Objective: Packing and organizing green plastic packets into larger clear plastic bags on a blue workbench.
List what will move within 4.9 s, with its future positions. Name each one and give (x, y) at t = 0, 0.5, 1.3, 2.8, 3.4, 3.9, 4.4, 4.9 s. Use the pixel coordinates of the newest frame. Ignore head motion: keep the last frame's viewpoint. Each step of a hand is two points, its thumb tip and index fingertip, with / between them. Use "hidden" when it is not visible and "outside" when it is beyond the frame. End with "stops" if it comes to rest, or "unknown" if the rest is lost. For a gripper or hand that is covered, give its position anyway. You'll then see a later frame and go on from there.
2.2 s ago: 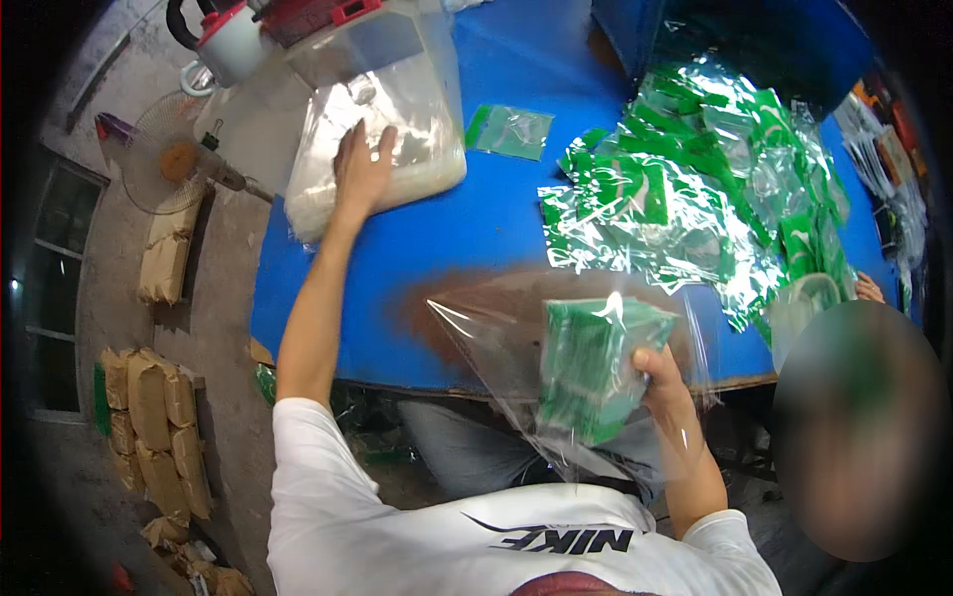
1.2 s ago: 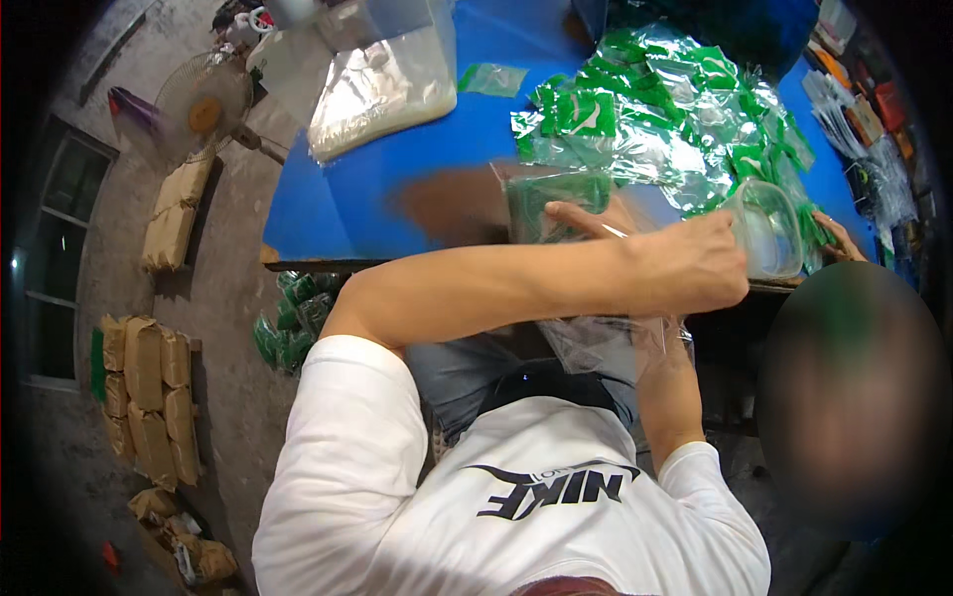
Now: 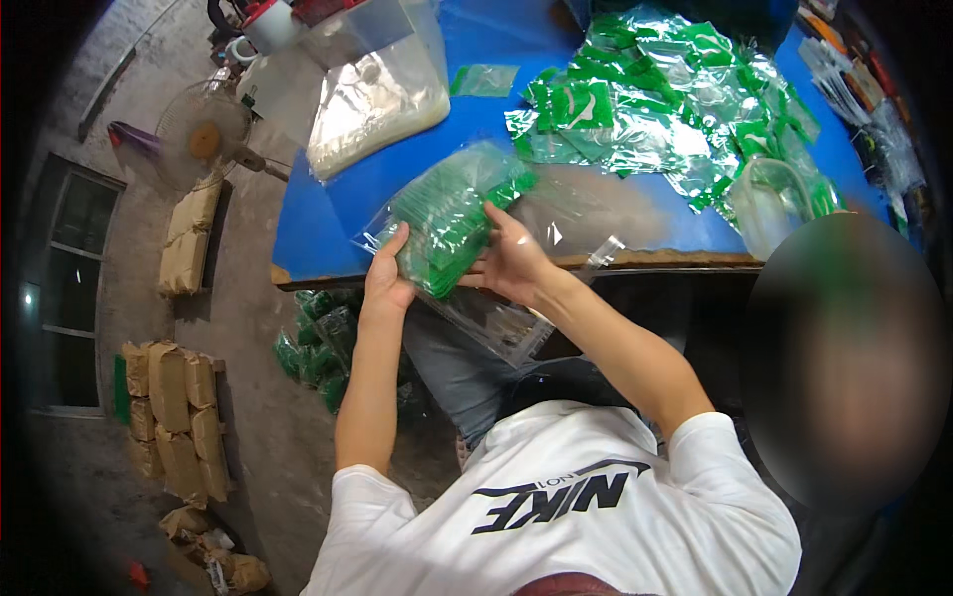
large clear plastic bag: (484, 246) (451, 239) (373, 232) (364, 239) stops
stack of green packets: (450, 219) (443, 212) (362, 207) (352, 211) stops
stack of green packets: hidden hidden (528, 171) (538, 271) (531, 274) (515, 275) (521, 280) (506, 277)
left hand: (403, 219)/(415, 214) (404, 209)/(390, 168) (378, 219)/(371, 192) (541, 296)/(539, 280) (540, 288)/(540, 272) (518, 295)/(517, 278) (523, 300)/(527, 282) (511, 299)/(511, 279)
right hand: (492, 192)/(453, 213) (533, 280)/(518, 262) (563, 178)/(555, 152) (603, 240)/(602, 209) (583, 255)/(574, 226) (587, 255)/(592, 216) (600, 251)/(597, 224) (551, 244)/(565, 239)

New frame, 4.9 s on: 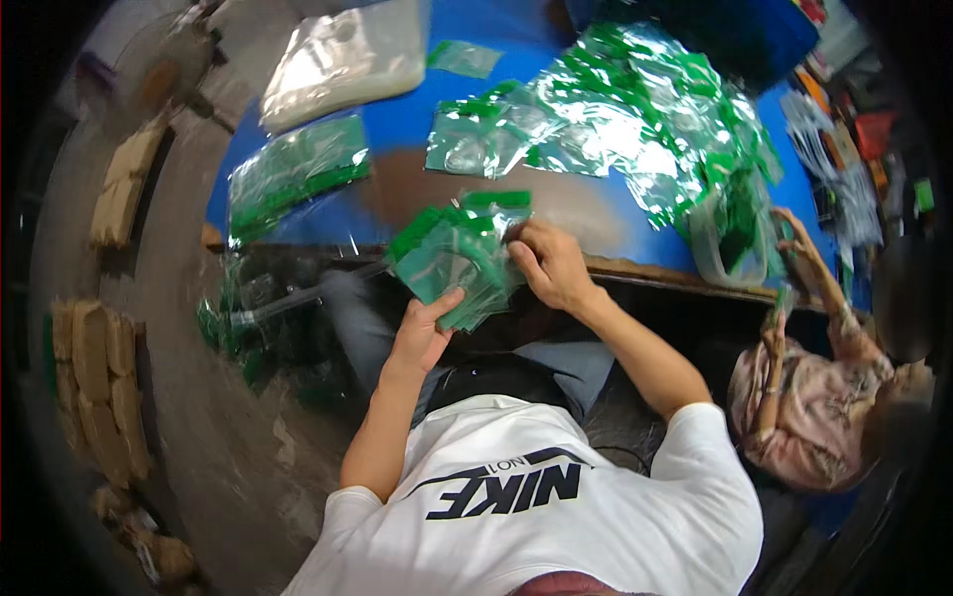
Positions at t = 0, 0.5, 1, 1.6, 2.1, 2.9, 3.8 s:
stack of green packets: (451, 265) (424, 258) (428, 264) (435, 255) (454, 260) (444, 269) (441, 259)
left hand: (455, 290)/(455, 269) (428, 289)/(422, 264) (430, 289)/(429, 266) (430, 287)/(428, 263) (447, 297)/(449, 270) (438, 299)/(436, 271) (434, 296)/(439, 268)
right hand: (506, 237)/(518, 234) (470, 207)/(474, 210) (486, 182)/(494, 162) (521, 201)/(510, 177) (554, 174)/(562, 156) (515, 217)/(513, 203) (501, 243)/(498, 224)

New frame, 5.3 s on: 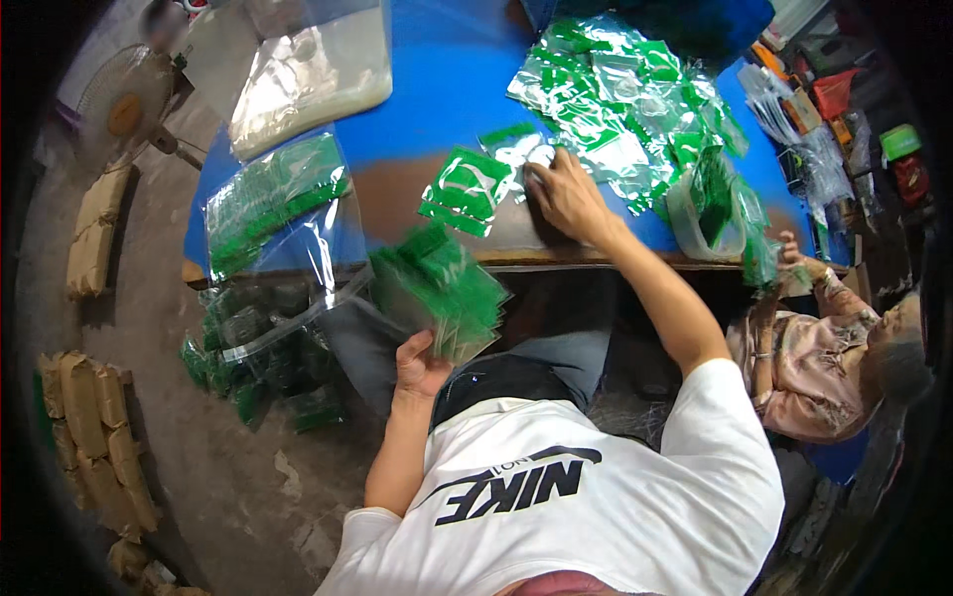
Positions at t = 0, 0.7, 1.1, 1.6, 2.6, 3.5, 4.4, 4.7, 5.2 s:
stack of green packets: (441, 294) (424, 308) (377, 307) (439, 276) (431, 269) (436, 283) (441, 273) (433, 260) (451, 166)
green plastic packet: (466, 191) (449, 204) (430, 246) hidden hidden hidden hidden hidden hidden
left hand: (418, 336)/(435, 313) (415, 351)/(415, 316) (360, 367)/(380, 317) (418, 326)/(433, 293) (410, 323)/(430, 281) (414, 320)/(421, 292) (432, 318)/(438, 290) (443, 304)/(430, 267) (459, 202)/(435, 138)
right hand: (531, 184)/(530, 168) (479, 250)/(485, 184) (455, 269)/(447, 241) (533, 224)/(561, 188) (508, 247)/(503, 247) (507, 220)/(508, 206) (511, 228)/(502, 216) (452, 276)/(476, 183) (463, 209)/(487, 126)

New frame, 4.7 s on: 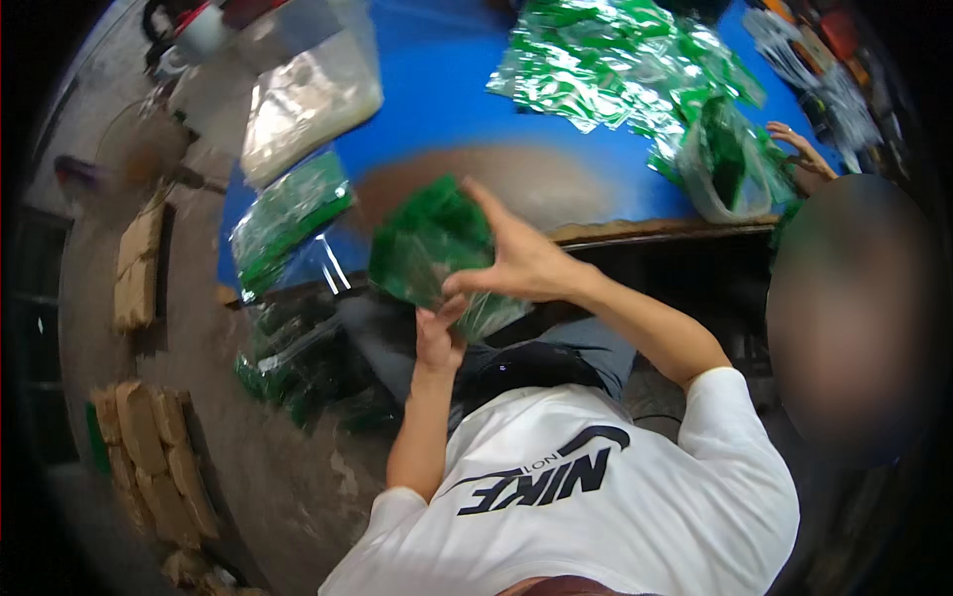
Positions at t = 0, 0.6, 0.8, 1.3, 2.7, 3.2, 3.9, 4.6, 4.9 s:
stack of green packets: (439, 256) (448, 160) (444, 164) (452, 163) (467, 157) (459, 174) (465, 178) (476, 183) (462, 182)
left hand: (456, 298)/(442, 262) (462, 194)/(429, 136) (453, 198)/(391, 132) (467, 202)/(419, 147) (463, 215)/(403, 132) (436, 203)/(401, 128) (484, 135)/(487, 115) (500, 127)/(498, 123) (449, 102)/(444, 86)
right hand: (453, 271)/(470, 175) (466, 201)/(478, 114) (462, 212)/(470, 133) (473, 217)/(472, 138) (483, 202)/(515, 104) (480, 222)/(503, 114) (476, 217)/(499, 116) (476, 219)/(496, 118) (478, 213)/(492, 133)

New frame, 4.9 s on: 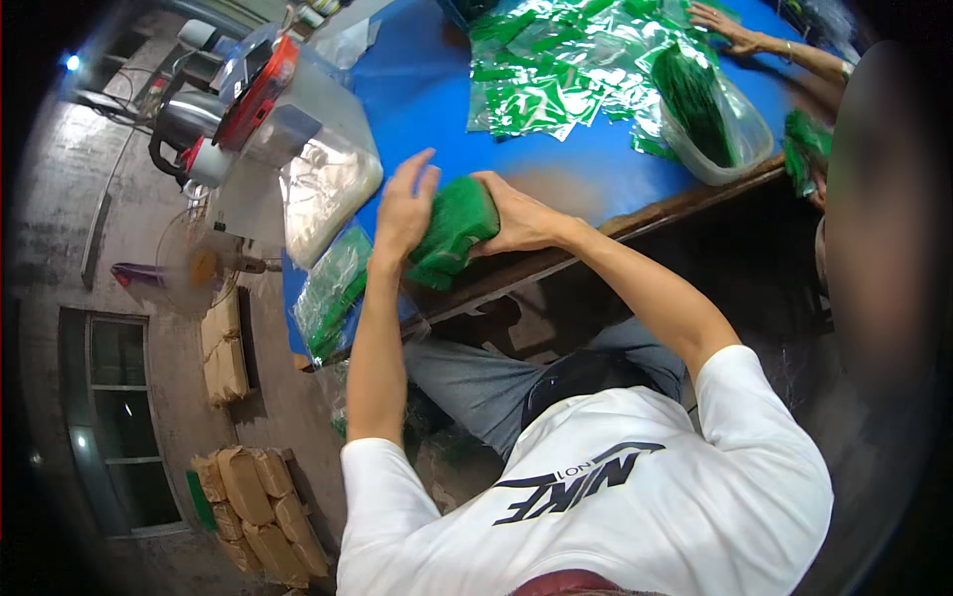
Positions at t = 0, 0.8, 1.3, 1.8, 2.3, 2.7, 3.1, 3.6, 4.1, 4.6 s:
large clear plastic bag: (345, 304) (345, 304) (345, 304) (345, 304) (345, 304) (353, 308) (399, 281) (391, 288) (379, 305) (402, 280)
stack of green packets: (331, 292) (331, 292) (331, 292) (331, 292) (331, 292) (335, 290) (364, 290) (346, 295) (348, 306) (392, 327)
stack of green packets: (454, 229) (450, 215) (456, 225) (455, 219) (463, 185) (474, 181) (461, 172) (446, 254) (433, 280) (380, 267)
left hand: (417, 165)/(415, 149) (361, 237)/(400, 192) (371, 237)/(418, 193) (397, 225)/(436, 190) (376, 363)/(355, 325) (361, 345)/(357, 335) (418, 269)/(419, 270) (389, 265)/(383, 264) (398, 256)/(395, 255) (332, 268)/(328, 260)
right hand: (476, 252)/(467, 176) (476, 241)/(474, 170) (483, 243)/(469, 170) (485, 241)/(474, 163) (492, 214)/(502, 134) (500, 202)/(510, 130) (509, 156)/(463, 169) (441, 256)/(456, 233) (423, 274)/(431, 258) (379, 258)/(400, 245)

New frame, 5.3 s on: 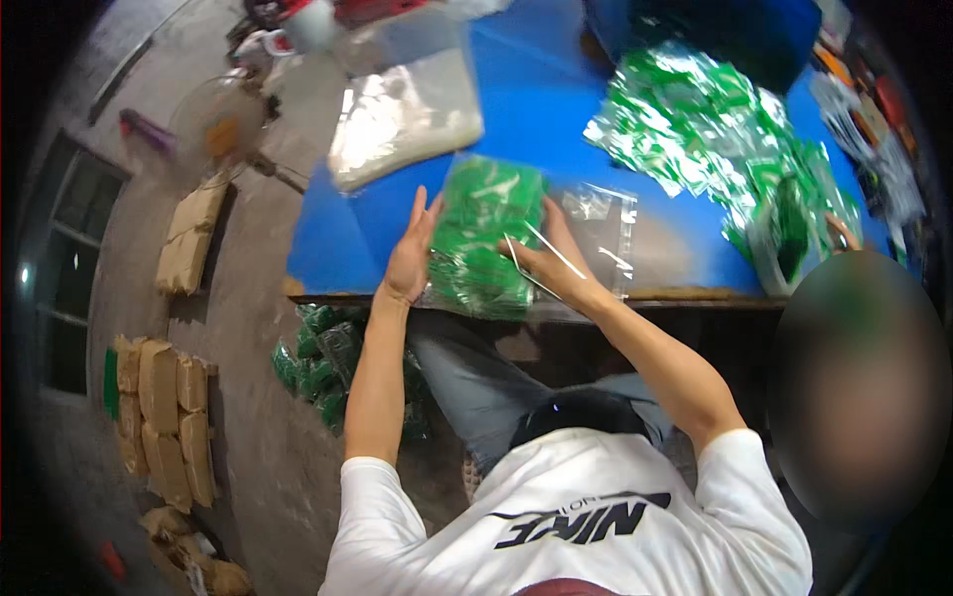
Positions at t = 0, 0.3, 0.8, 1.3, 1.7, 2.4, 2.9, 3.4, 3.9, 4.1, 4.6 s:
large clear plastic bag: (521, 241) (534, 245) (547, 252) (476, 238) (468, 235) (460, 240) stops
stack of green packets: (487, 234) (497, 231) (518, 228) (449, 211) (446, 209) (426, 212) stops
stack of green packets: (789, 241) (789, 241) (789, 241) (788, 201) (784, 192) (620, 190) (598, 211) (598, 197) (592, 209) (607, 227) (632, 338)
left hand: (425, 211)/(422, 191) (468, 236)/(444, 182) (519, 240)/(511, 180) (464, 236)/(474, 192) (453, 236)/(467, 194) (589, 233)/(571, 161) (599, 241)/(578, 167) (597, 249)/(567, 164) (597, 262)/(592, 215) (593, 253)/(585, 207) (582, 326)/(629, 317)
right hand: (503, 241)/(545, 191) (527, 259)/(555, 211) (696, 256)/(753, 227) (763, 202)/(808, 205) (763, 189)/(787, 180) (630, 178)/(617, 155) (594, 258)/(621, 175) (599, 254)/(615, 180) (596, 263)/(610, 202) (658, 236)/(637, 231) (629, 302)/(600, 287)

